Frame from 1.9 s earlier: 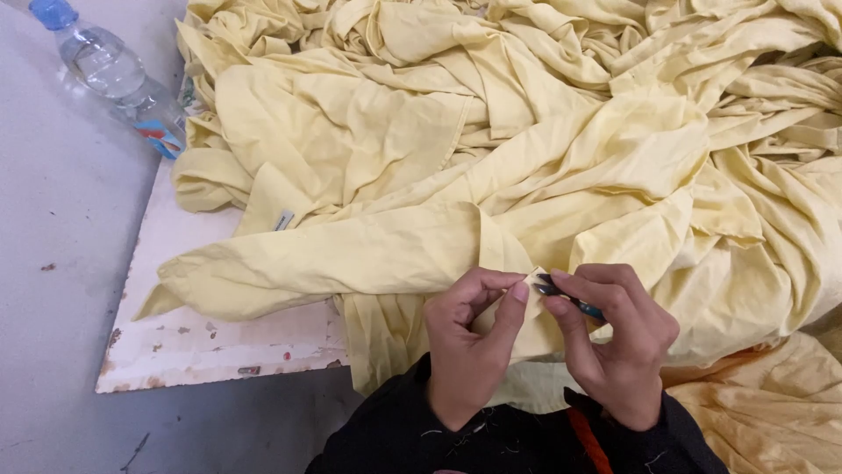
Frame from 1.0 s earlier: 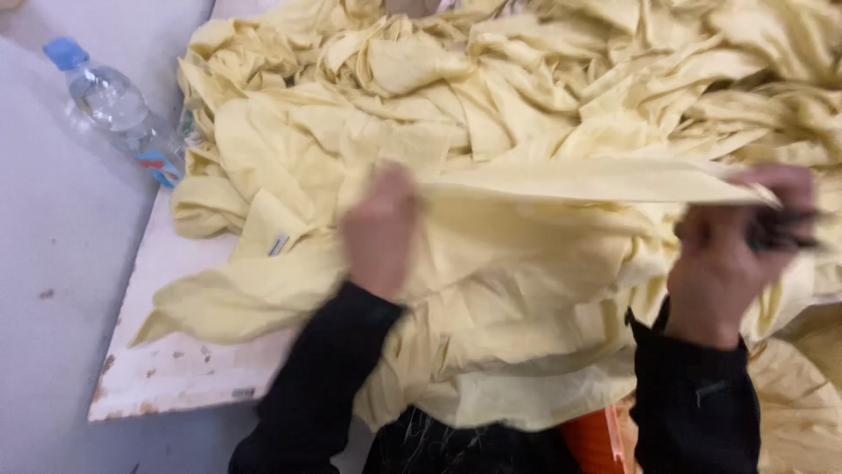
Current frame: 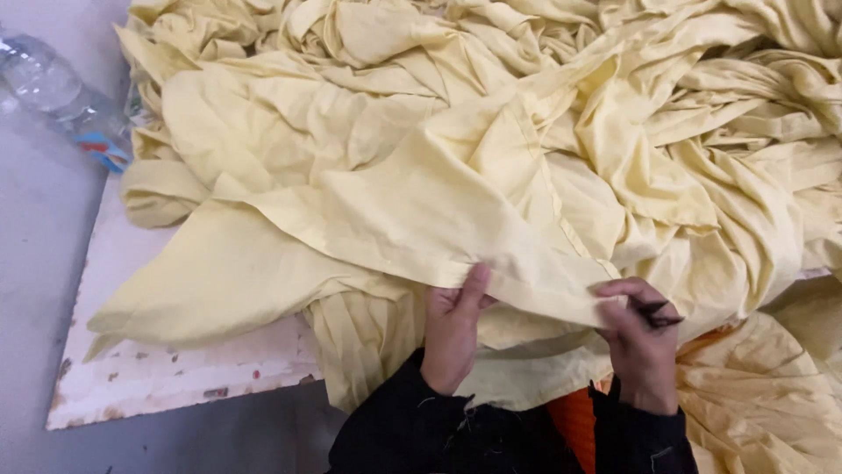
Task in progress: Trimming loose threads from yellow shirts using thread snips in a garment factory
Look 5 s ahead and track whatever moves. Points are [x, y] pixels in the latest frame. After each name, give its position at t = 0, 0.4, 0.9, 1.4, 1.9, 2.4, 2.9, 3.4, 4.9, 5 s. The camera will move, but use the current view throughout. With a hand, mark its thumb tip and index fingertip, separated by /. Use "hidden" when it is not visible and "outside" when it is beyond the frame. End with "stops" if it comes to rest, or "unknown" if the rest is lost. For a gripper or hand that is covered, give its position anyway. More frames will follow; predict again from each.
thread snips with teal handle: [654, 313] [655, 303] [601, 318] [547, 365] [579, 386] [618, 286] [549, 353] [591, 374] [608, 278] [588, 288]
yellow collared shirt: [460, 224] [473, 216] [468, 230] [451, 258] [448, 257] [448, 260] [448, 251] [455, 240] [437, 237] [443, 242]
left hand: [485, 264]/[498, 286] [430, 284]/[446, 310] [380, 295]/[383, 331] [464, 339]/[480, 357] [476, 355]/[477, 327] [440, 378]/[428, 355] [431, 383]/[445, 363] [438, 378]/[467, 360] [364, 335]/[375, 307] [425, 336]/[420, 318]
right hand: [602, 308]/[604, 295] [635, 258]/[639, 247] [583, 283]/[566, 282] [488, 339]/[491, 313] [539, 388]/[534, 389] [587, 254]/[581, 272] [503, 368]/[494, 329] [535, 393]/[541, 392] [596, 256]/[581, 245] [587, 293]/[558, 253]

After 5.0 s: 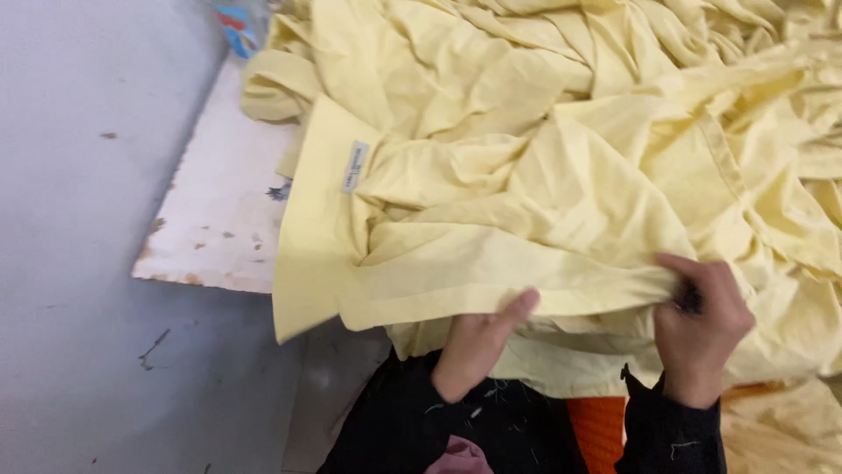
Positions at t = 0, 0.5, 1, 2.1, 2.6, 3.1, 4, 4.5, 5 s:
thread snips with teal handle: [687, 298] [598, 328] [648, 332] [617, 302] [725, 386] [641, 291] hidden hidden hidden
yellow collared shirt: [553, 211] [556, 220] [569, 232] [565, 228] [556, 224] [564, 215] [618, 286] [766, 16] [591, 232]
left hand: [523, 293]/[511, 277] [536, 327]/[537, 324] [543, 332]/[546, 310] [534, 330]/[533, 313] [532, 328]/[532, 310] [437, 303]/[441, 278] [308, 252]/[319, 232] outside [331, 296]/[304, 298]
right hand: [681, 303]/[666, 255] [546, 310]/[559, 290] [604, 302]/[599, 319] [602, 276]/[606, 287] [835, 416]/outside [628, 279]/[619, 262] [819, 279]/[830, 247] unknown

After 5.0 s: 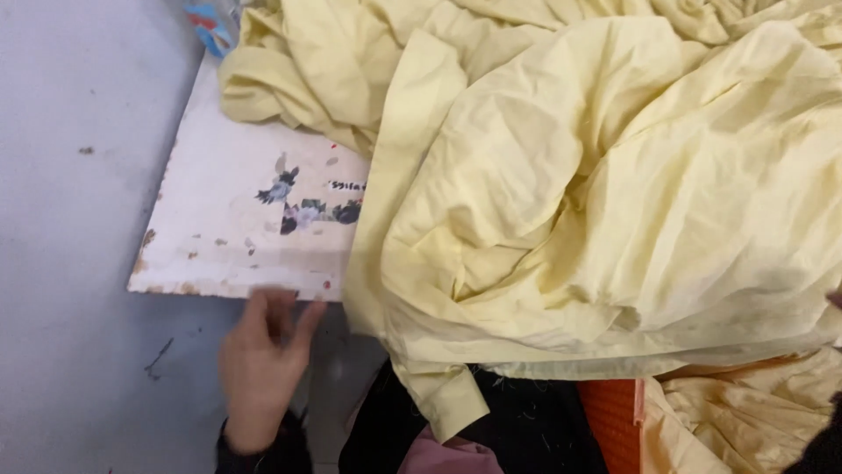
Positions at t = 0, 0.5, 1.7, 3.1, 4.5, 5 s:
thread snips with teal handle: hidden hidden [585, 257] [588, 276] [523, 327] [548, 385]
yellow collared shirt: [592, 217] [613, 231] [557, 212] [515, 236] [581, 235] [587, 232]
left hand: [320, 307]/[293, 311] [466, 164]/[487, 139] [384, 255]/[383, 251] [304, 340]/[311, 345] [468, 293]/[466, 261] [499, 292]/[502, 271]
right hand: [798, 289]/[809, 253] [532, 363]/[508, 333] [559, 251]/[554, 233] [589, 259]/[566, 281] [500, 322]/[515, 287] [506, 367]/[519, 366]

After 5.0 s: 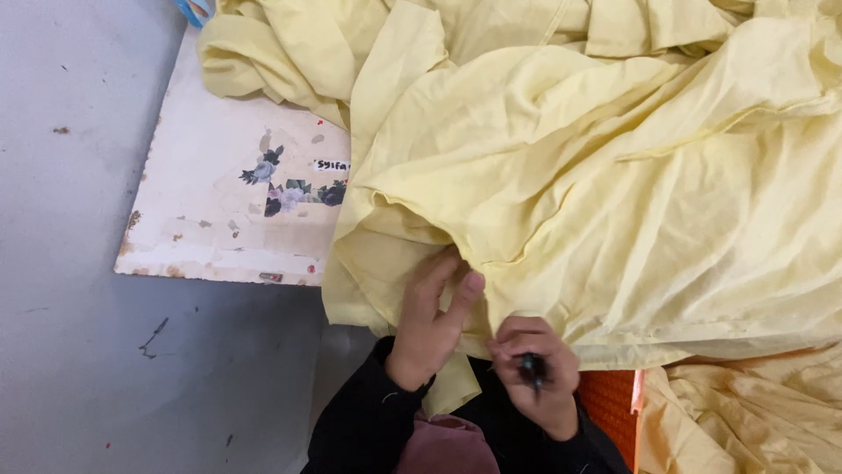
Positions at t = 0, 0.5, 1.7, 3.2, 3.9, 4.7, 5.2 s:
thread snips with teal handle: [531, 369] [545, 313] [573, 327] [503, 301] [596, 304] [589, 308] [556, 317]
left hand: [479, 273]/[488, 251] [491, 290]/[486, 295] [468, 297]/[464, 291] [473, 317]/[482, 324] [376, 267]/[390, 272] [258, 332]/[272, 327] [481, 284]/[476, 311]
right hand: [491, 349]/[503, 349] [497, 293]/[512, 254] [537, 327]/[553, 271] [494, 297]/[495, 288] [575, 299]/[596, 280] [558, 296]/[582, 276] [525, 295]/[517, 264]

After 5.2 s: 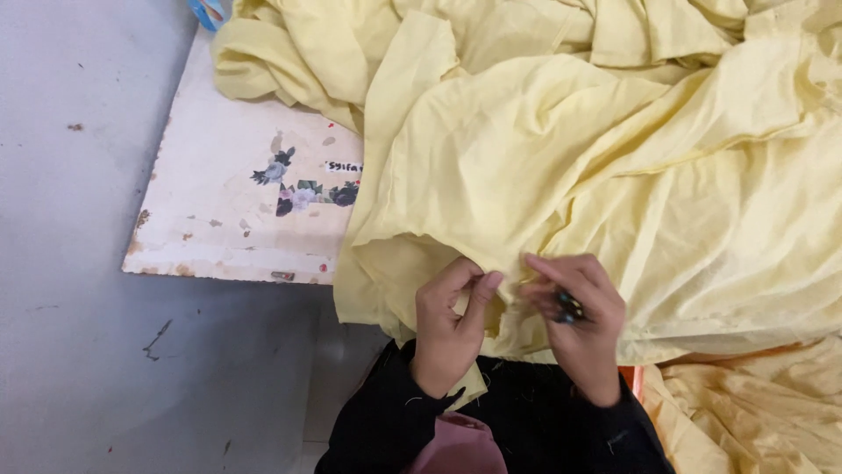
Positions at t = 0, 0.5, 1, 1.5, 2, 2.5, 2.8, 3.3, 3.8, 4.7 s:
thread snips with teal handle: [567, 307] [610, 359] [573, 303] [536, 299] [557, 370] [548, 320] [579, 313] [564, 349] [585, 308] [592, 307]
left hand: [498, 273]/[492, 300] [493, 279]/[493, 303] [491, 277]/[487, 295] [495, 280]/[493, 296] [488, 270]/[490, 287] [485, 269]/[480, 292] [493, 277]/[495, 294] [492, 275]/[492, 284] [501, 286]/[488, 284] [521, 234]/[509, 242]
right hand: [535, 287]/[530, 256] [560, 344]/[569, 326] [545, 312]/[553, 277] [522, 301]/[532, 291] [585, 378]/[555, 349] [520, 324]/[541, 308] [516, 313]/[552, 266] [516, 307]/[529, 293] [558, 316]/[578, 286] [553, 286]/[560, 273]

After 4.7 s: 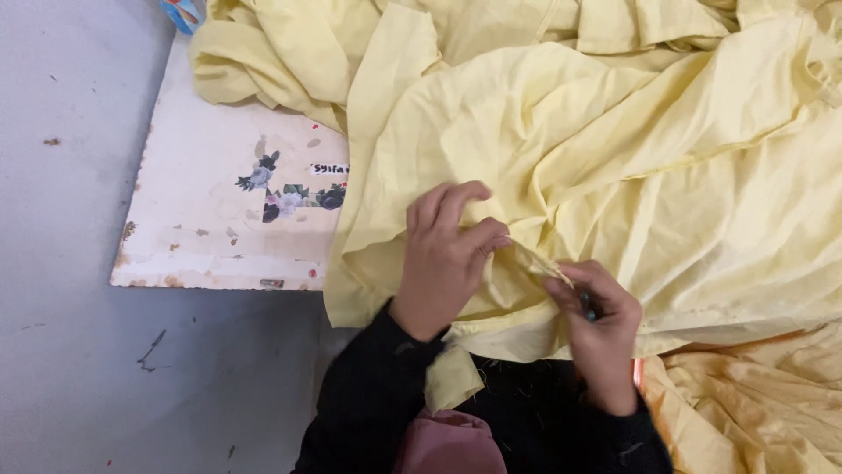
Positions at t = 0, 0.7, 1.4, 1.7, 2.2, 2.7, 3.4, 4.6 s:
thread snips with teal handle: [587, 305] [589, 327] [643, 317] [586, 312] [612, 306] [648, 276] [653, 303] [696, 242]
yellow collared shirt: [579, 204] [580, 206] [578, 205] [578, 204] [578, 205] [572, 211] [566, 227] [542, 237]
left hand: [511, 234]/[499, 242] [538, 261]/[506, 258] [539, 258]/[518, 266] [546, 258]/[521, 257] [544, 257]/[529, 248] [408, 349]/[430, 360] [293, 333]/[286, 343] [333, 295]/[340, 314]
right hand: [547, 284]/[553, 272] [558, 287]/[562, 289] [647, 340]/[647, 292] [568, 307]/[582, 294] [552, 320]/[591, 252] [637, 239]/[636, 278] [656, 269]/[651, 257] [679, 210]/[715, 183]

